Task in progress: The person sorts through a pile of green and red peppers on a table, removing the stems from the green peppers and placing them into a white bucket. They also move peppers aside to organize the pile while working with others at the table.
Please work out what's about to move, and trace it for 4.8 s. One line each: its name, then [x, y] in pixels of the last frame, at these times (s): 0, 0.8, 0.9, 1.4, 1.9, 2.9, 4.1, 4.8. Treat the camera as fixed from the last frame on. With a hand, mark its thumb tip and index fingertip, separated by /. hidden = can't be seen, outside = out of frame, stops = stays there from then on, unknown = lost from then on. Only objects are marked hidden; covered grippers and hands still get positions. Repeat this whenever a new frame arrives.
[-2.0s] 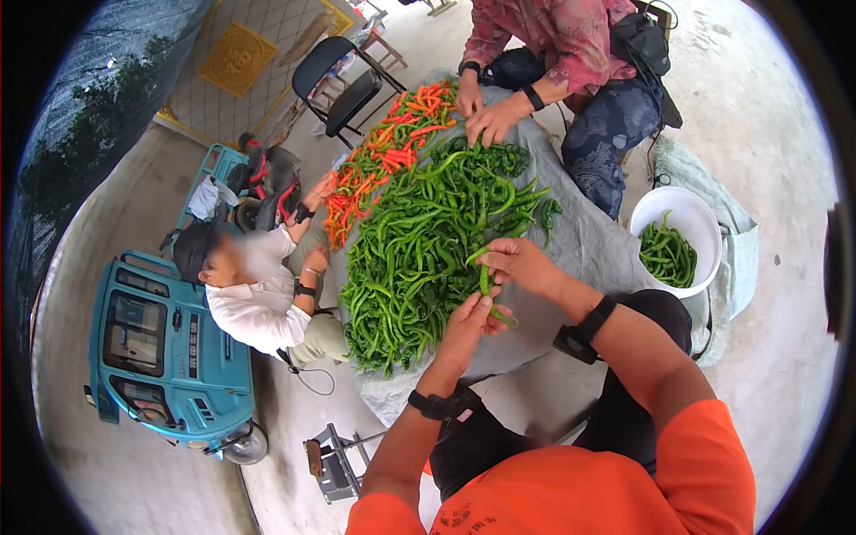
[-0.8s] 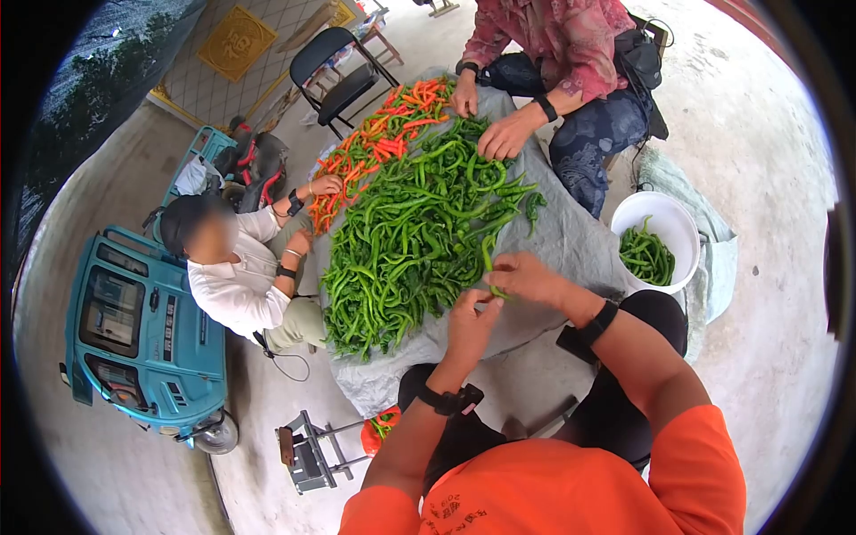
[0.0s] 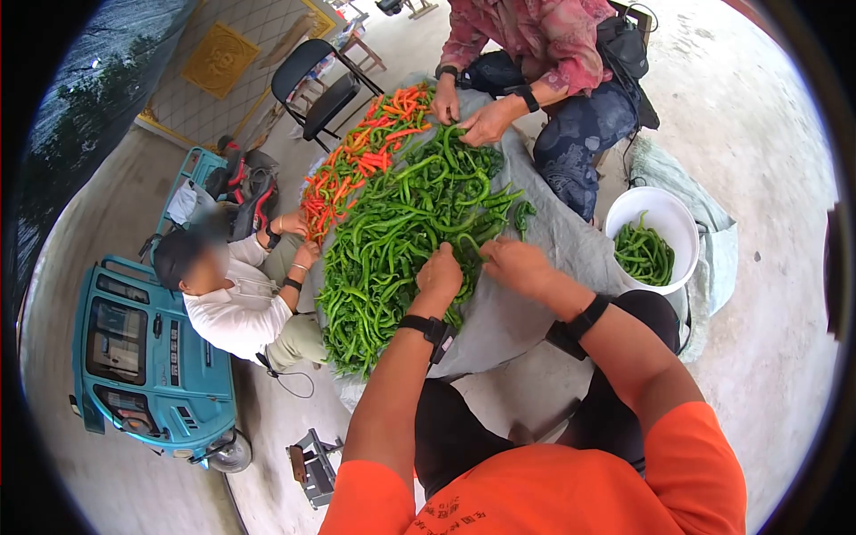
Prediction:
long light green pepper: hidden hidden hidden hidden hidden [507, 217] [462, 279] [444, 285]
left hand: [451, 258]/[449, 251] [428, 265]/[435, 251] [435, 262]/[443, 251] [470, 215]/[469, 208] [443, 234]/[446, 224] [455, 308]/[459, 287] [455, 299]/[464, 305] [419, 314]/[423, 313]
right hand: [488, 266]/[489, 256] [491, 285]/[490, 281] [491, 286]/[489, 281] [506, 275]/[504, 273] [505, 274]/[503, 270] [515, 234]/[509, 237] [484, 275]/[477, 269] [488, 292]/[489, 289]

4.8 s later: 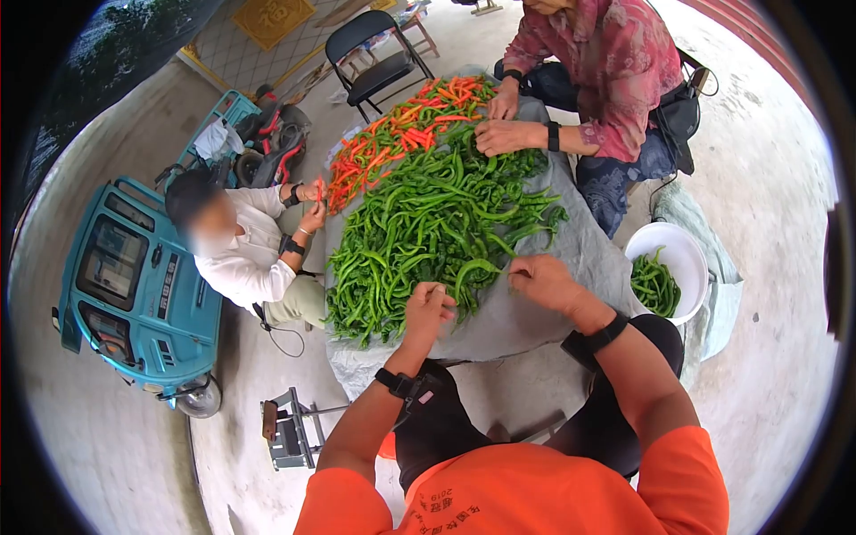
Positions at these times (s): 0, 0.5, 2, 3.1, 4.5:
slender green pepper: hidden hidden [440, 235] [487, 289] hidden
left hand: [442, 289]/[445, 289] [424, 252]/[420, 239] [441, 246]/[446, 245] [486, 306]/[483, 312] [502, 356]/[511, 348]
right hand: [515, 280]/[515, 278] [511, 243]/[509, 250] [495, 249]/[490, 249] [492, 276]/[489, 278] [677, 217]/[675, 220]

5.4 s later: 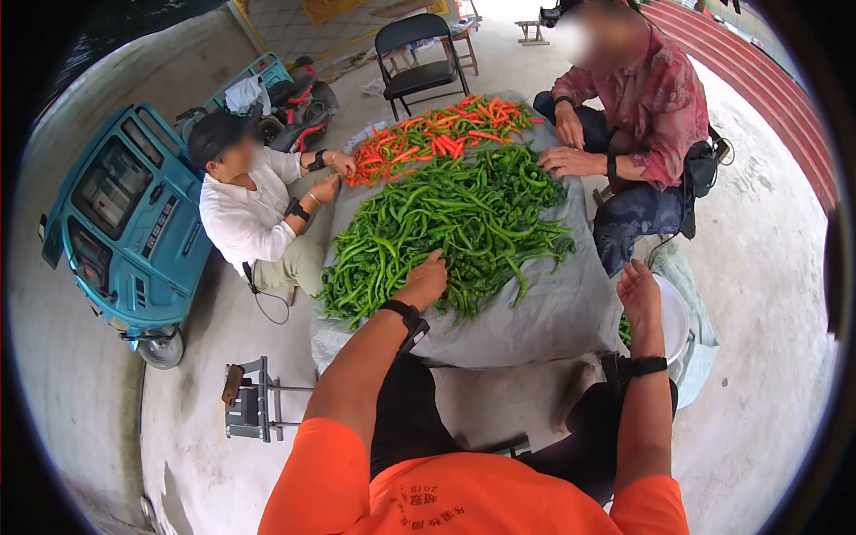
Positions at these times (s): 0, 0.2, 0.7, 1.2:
left hand: [442, 273]/[441, 264] [440, 273]/[442, 261] [398, 225]/[403, 208] [462, 278]/[468, 264]
right hand: [638, 262]/[632, 261] [633, 260]/[627, 259] [619, 254]/[612, 250] [524, 291]/[516, 280]

